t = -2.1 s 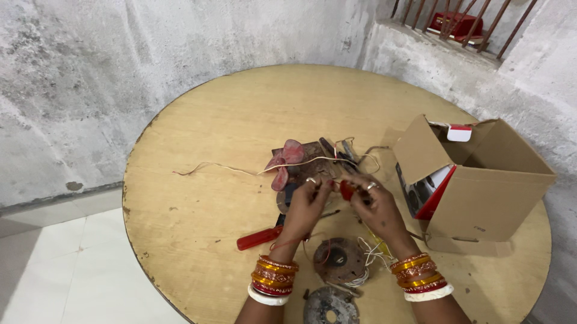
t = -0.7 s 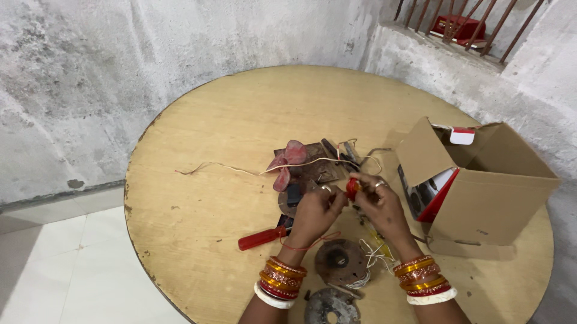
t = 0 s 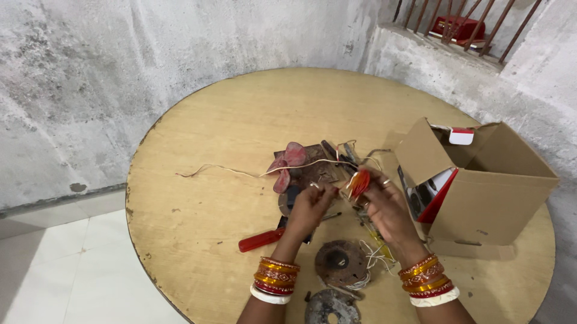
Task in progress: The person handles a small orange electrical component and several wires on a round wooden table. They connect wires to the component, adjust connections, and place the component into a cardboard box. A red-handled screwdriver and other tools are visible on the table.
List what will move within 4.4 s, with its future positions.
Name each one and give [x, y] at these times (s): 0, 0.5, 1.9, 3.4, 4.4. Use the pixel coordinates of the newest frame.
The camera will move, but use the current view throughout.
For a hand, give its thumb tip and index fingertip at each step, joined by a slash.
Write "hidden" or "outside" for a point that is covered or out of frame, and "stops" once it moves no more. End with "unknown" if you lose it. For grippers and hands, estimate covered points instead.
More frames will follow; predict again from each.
small red-orange wire coil: [359, 183] [370, 175] [362, 179] [353, 183] [344, 188]
left hand: [333, 190]/[335, 196] [357, 209]/[348, 211] [357, 213]/[351, 214] [350, 203]/[346, 203] [338, 195]/[335, 198]
right hand: [368, 188]/[362, 170] [371, 181]/[378, 165] [364, 186]/[367, 171] [358, 188]/[357, 172] [346, 203]/[345, 177]

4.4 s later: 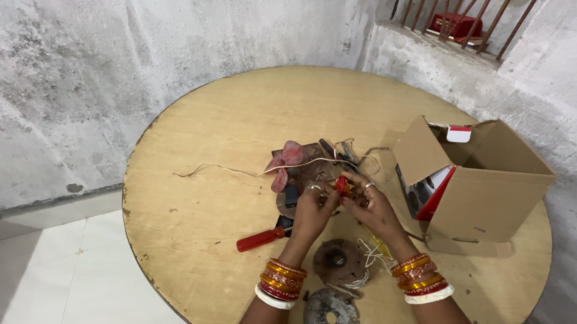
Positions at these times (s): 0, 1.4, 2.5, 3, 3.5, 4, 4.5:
small red-orange wire coil: [343, 186] [469, 149] hidden hidden hidden hidden hidden
yellow tester screwdriver: [379, 244] [379, 244] hidden hidden hidden [359, 216] hidden
left hand: [337, 194]/[334, 196] [333, 193]/[328, 197] [335, 216]/[330, 214] [334, 218]/[328, 217] [331, 205]/[330, 207] [337, 207]/[335, 207] [353, 229]/[351, 224]
right hand: [345, 201]/[344, 176] [459, 159]/[481, 141] [351, 200]/[354, 198] [364, 226]/[356, 218] [360, 198]/[357, 187] [358, 195]/[357, 182] [357, 198]/[353, 188]

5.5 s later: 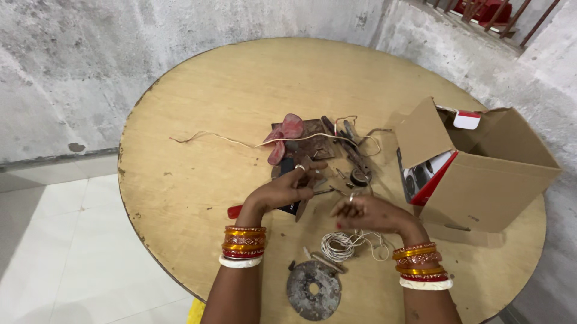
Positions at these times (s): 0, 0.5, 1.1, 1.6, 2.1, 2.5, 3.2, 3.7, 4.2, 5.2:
white wire bundle: [343, 246] [338, 239] [340, 180] [333, 181] [318, 165] [308, 167] [312, 178] [321, 183] [328, 185] [432, 181]
rusty round motor cover: [304, 196] [294, 204] [294, 210] stops
left hand: [312, 195]/[322, 169] [295, 177]/[302, 170] [298, 164]/[292, 170] [330, 166]/[330, 176] [305, 152]/[314, 155] [298, 150]/[310, 153] [313, 159]/[320, 162] [321, 162]/[328, 171] [320, 163]/[327, 169] [248, 147]/[258, 144]
right hand: [338, 228]/[335, 218] [337, 235]/[336, 227] [353, 178]/[351, 169] [347, 177]/[346, 164] [339, 190]/[335, 179] [389, 162]/[378, 165] [369, 164]/[361, 158] [350, 183]/[343, 176] [340, 193]/[341, 175] [457, 172]/[426, 138]

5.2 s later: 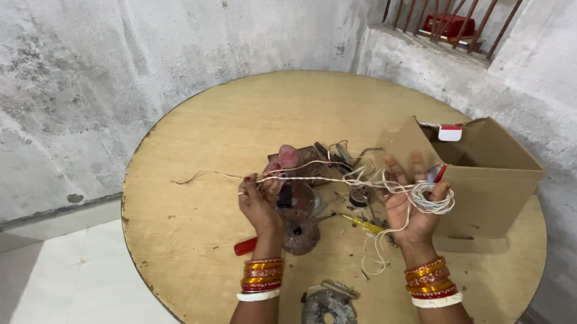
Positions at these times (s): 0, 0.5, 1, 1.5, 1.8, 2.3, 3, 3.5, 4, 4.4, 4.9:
white wire bundle: [422, 196] [409, 195] [394, 197] [394, 198] [387, 194] [386, 186] [362, 199] [342, 195] [329, 180] [323, 183] [309, 201]
left hand: [247, 179]/[256, 175] [304, 182]/[302, 209] [305, 181]/[329, 195] [340, 202]/[337, 199] [323, 187]/[325, 185] [307, 183]/[308, 187] [353, 207]/[342, 196] [320, 185]/[325, 194] [244, 176]/[257, 176] [260, 171]/[249, 172] [347, 211]/[341, 180]
right hand: [445, 184]/[413, 155] [431, 174]/[389, 174] [405, 173]/[362, 180] [407, 174]/[364, 181] [390, 176]/[370, 195] [396, 184]/[387, 181] [363, 192]/[360, 185] [362, 189]/[354, 191] [418, 174]/[411, 172] [396, 182]/[389, 177] [358, 204]/[354, 185]

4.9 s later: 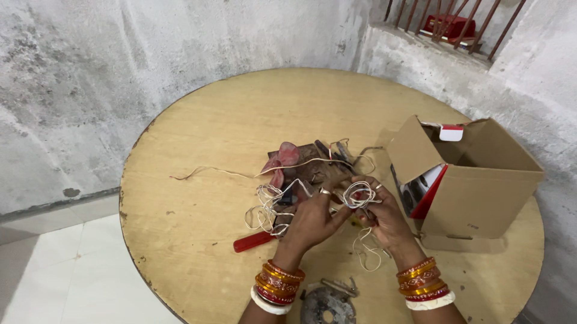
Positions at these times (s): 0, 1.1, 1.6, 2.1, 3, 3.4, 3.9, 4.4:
white wire bundle: [311, 198] [297, 210] [266, 210] [283, 199] [266, 205] stops
left hand: [350, 208]/[344, 176] [239, 172]/[234, 163] [336, 197]/[337, 200] [253, 165]/[266, 175] [331, 188]/[326, 188] [289, 172]/[289, 176] [331, 191]/[330, 178] [328, 186]/[325, 187]
right hand: [360, 201]/[356, 182] [430, 170]/[418, 175] [361, 190]/[351, 203] [366, 193]/[358, 205] [348, 205]/[343, 200] [359, 197]/[349, 195] [349, 203]/[340, 203] [352, 201]/[341, 198]

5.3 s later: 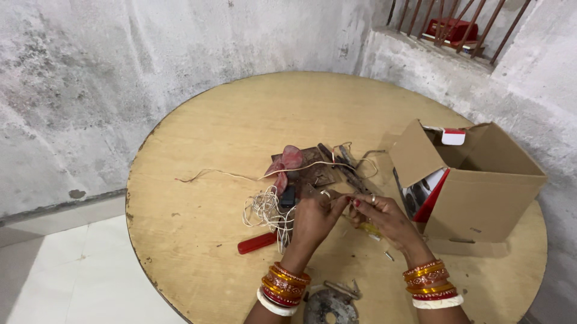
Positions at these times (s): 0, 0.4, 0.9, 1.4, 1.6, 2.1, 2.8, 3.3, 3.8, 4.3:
left hand: [346, 198]/[342, 195] [336, 192]/[332, 194] [348, 200]/[347, 195] [348, 203]/[343, 206] [345, 201]/[343, 203] [331, 192]/[322, 196] [357, 214]/[345, 216] [333, 201]/[326, 197] [327, 189]/[326, 187] [357, 214]/[344, 219]
right hand: [358, 204]/[346, 200] [357, 207]/[345, 208] [384, 185]/[370, 176] [375, 186]/[365, 175] [364, 192]/[357, 180] [345, 208]/[337, 203] [388, 185]/[374, 177] [353, 202]/[350, 197] [362, 201]/[350, 208] [378, 182]/[368, 178]

